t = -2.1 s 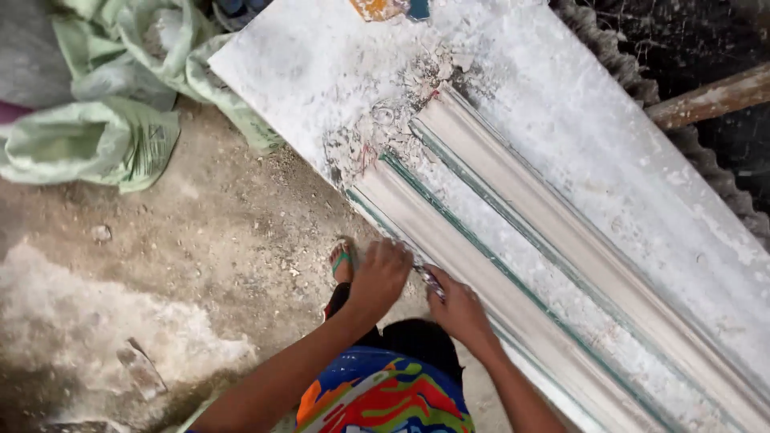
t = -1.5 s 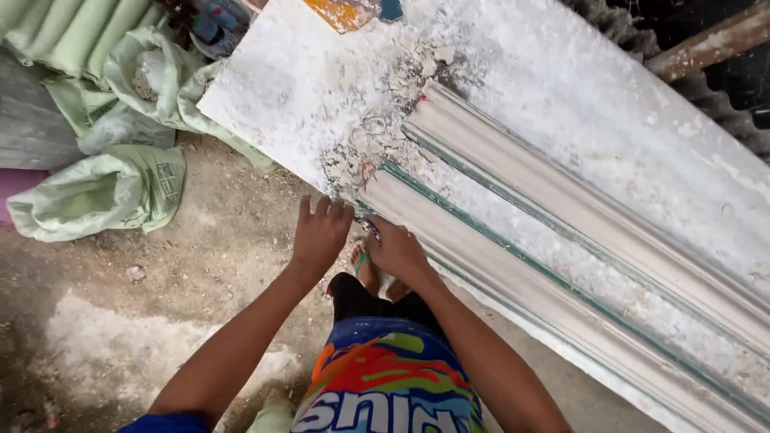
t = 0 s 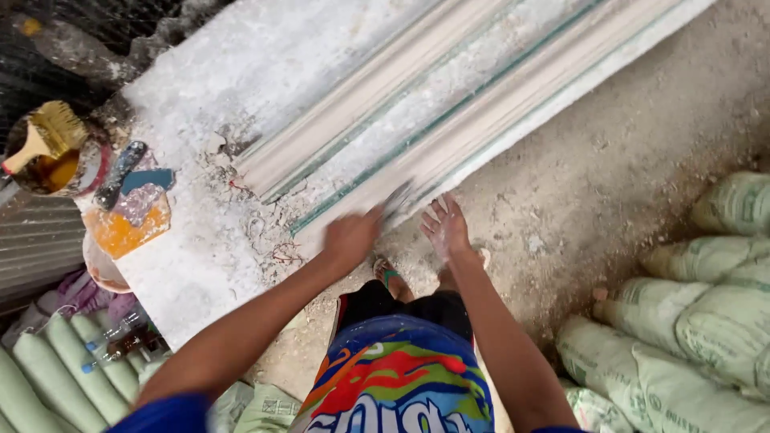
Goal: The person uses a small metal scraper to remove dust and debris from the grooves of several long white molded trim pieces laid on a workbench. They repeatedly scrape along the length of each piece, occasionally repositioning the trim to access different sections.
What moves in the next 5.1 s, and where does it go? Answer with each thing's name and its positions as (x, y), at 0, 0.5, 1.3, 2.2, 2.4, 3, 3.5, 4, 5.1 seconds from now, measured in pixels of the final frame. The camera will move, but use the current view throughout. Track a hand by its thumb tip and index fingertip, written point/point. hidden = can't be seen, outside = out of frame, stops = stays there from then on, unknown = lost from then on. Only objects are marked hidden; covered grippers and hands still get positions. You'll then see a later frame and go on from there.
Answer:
small metal scraper: (387, 208) (326, 276) (485, 146) (665, 28) (584, 79) outside (683, 15) outside outside
left hand: (375, 233)/(380, 221) (293, 300)/(329, 280) (476, 156)/(477, 147) (640, 61)/(658, 47) (585, 92)/(573, 89) outside (659, 41)/(688, 22) outside outside
right hand: (453, 199)/(448, 195) (492, 174)/(488, 172) (543, 142)/(520, 145) (644, 82)/(602, 96) (668, 64)/(636, 77) (707, 40)/(663, 56) (728, 7)/(690, 21) outside outside

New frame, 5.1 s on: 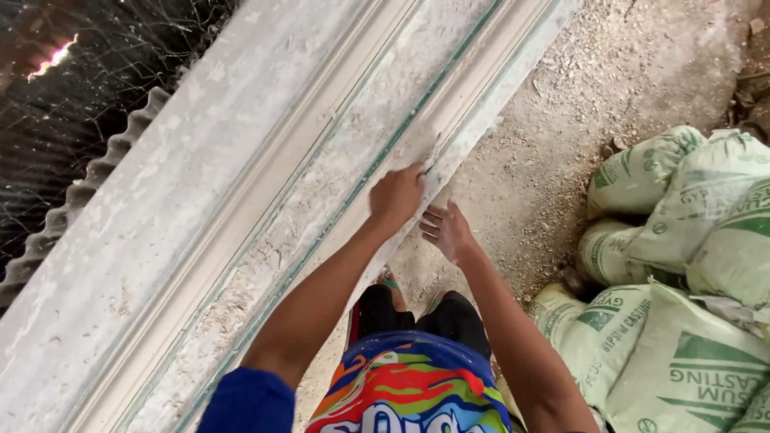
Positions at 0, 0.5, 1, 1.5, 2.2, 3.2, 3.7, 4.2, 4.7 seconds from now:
small metal scraper: (426, 166) (421, 165) (399, 195) (460, 118) (449, 122) (474, 94) (474, 95) (477, 87) (483, 72)
left hand: (421, 178)/(423, 174) (411, 183)/(408, 174) (400, 208)/(396, 199) (451, 137)/(445, 134) (453, 128)/(447, 127) (476, 101)/(469, 103) (472, 106)/(465, 107) (474, 99)/(467, 101) (478, 87)/(472, 90)
right hand: (453, 196)/(432, 204) (490, 132)/(467, 149) (521, 90)/(502, 103) (527, 76)/(526, 82) (533, 74)/(526, 89) (529, 83)/(519, 97) (528, 85)/(517, 96) (529, 80)/(518, 95) (531, 68)/(527, 85)

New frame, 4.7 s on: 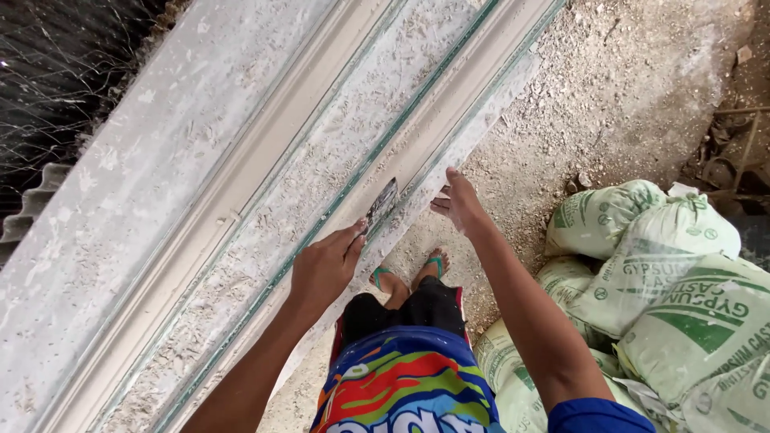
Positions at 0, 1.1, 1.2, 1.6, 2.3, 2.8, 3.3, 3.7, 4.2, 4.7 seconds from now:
small metal scraper: (373, 214) (376, 223) (376, 222) (379, 217) (393, 205) (441, 137) (491, 73) (409, 203) outside outside
left hand: (362, 239)/(364, 229) (369, 247)/(369, 236) (370, 242)/(369, 233) (372, 241)/(371, 231) (390, 221)/(388, 212) (429, 161)/(428, 148) (484, 97)/(479, 94) (370, 234)/(413, 203) (552, 38)/(566, 22) outside
right hand: (453, 168)/(455, 173) (458, 166)/(444, 167) (456, 166)/(449, 166) (457, 164)/(456, 168) (458, 166)/(458, 170) (457, 158)/(453, 163) (453, 167)/(453, 170) (558, 65)/(536, 69) (549, 53)/(521, 53) (560, 71)/(541, 81)

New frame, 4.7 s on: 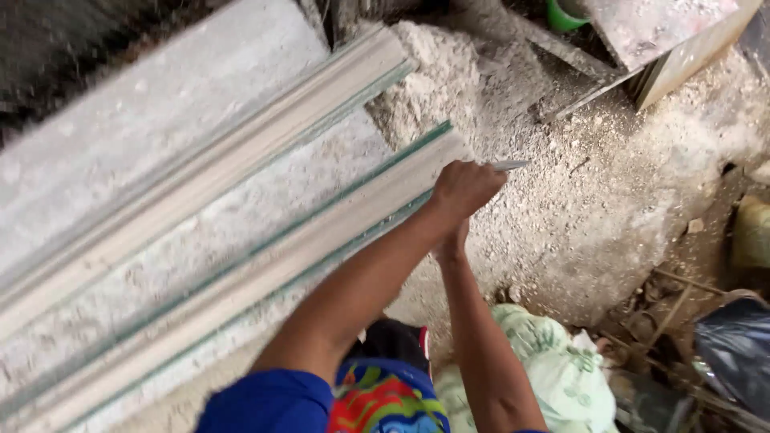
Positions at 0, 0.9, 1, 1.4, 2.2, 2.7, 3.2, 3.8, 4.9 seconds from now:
small metal scraper: (497, 167) outside outside outside outside outside outside outside outside
left hand: (483, 184)/(492, 174) outside outside outside outside outside outside outside outside
right hand: (459, 215)/(443, 216) outside outside outside outside outside outside outside outside

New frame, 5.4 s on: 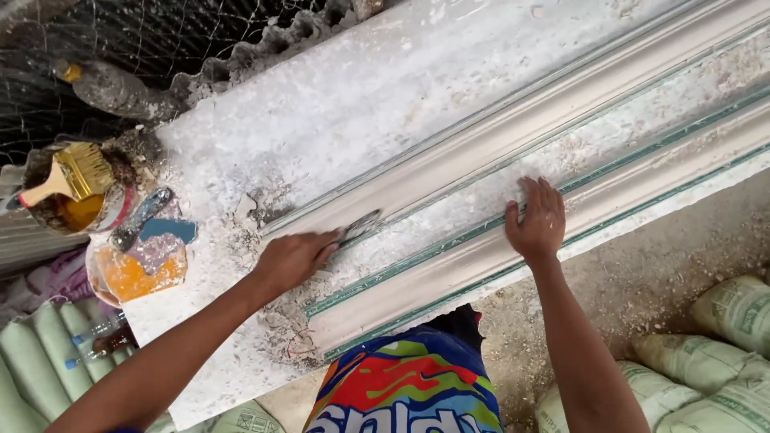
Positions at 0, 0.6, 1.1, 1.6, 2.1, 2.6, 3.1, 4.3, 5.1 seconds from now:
small metal scraper: (346, 236) (375, 222) (448, 191) (687, 76) (590, 109) (705, 58) outside outside outside
left hand: (332, 247)/(340, 236) (370, 234)/(371, 223) (430, 210)/(449, 191) (652, 102)/(653, 99) (593, 123)/(584, 110) (689, 76)/(703, 56) outside outside outside
right hand: (512, 202)/(520, 181) (516, 201)/(536, 176) (525, 199)/(536, 180) (540, 208)/(538, 212) (732, 86)/(748, 53) (735, 87)/(746, 64) (760, 99)/(751, 90) outside outside

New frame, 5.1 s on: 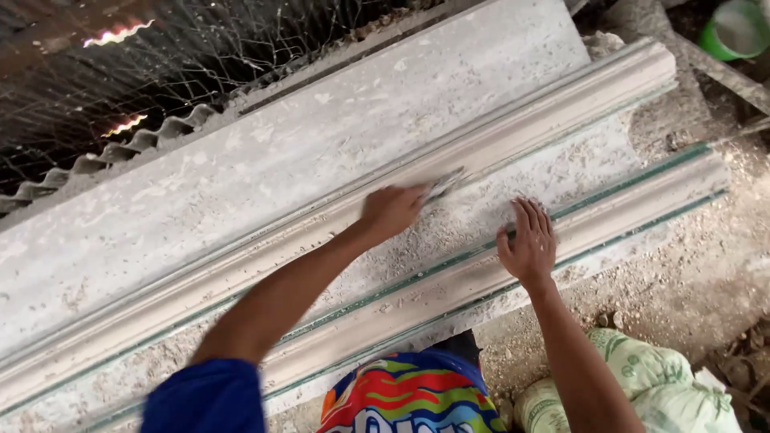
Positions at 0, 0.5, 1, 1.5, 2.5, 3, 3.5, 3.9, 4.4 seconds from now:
small metal scraper: (432, 192) (414, 197) (412, 212) (471, 176) (552, 130) (556, 129) (574, 109) (578, 117) (637, 88)
left hand: (417, 208)/(420, 193) (408, 208)/(412, 195) (387, 232)/(411, 215) (462, 190)/(468, 176) (539, 143)/(532, 142) (548, 140)/(542, 137) (568, 119)/(550, 128) (573, 125)/(563, 127) (617, 106)/(615, 103)
right hand: (503, 229)/(511, 201) (502, 225)/(514, 197) (501, 234)/(510, 205) (649, 147)/(665, 120) (638, 155)/(633, 128) (641, 151)/(632, 132) (647, 145)/(637, 127) (646, 147)/(638, 127) (643, 150)/(632, 140)

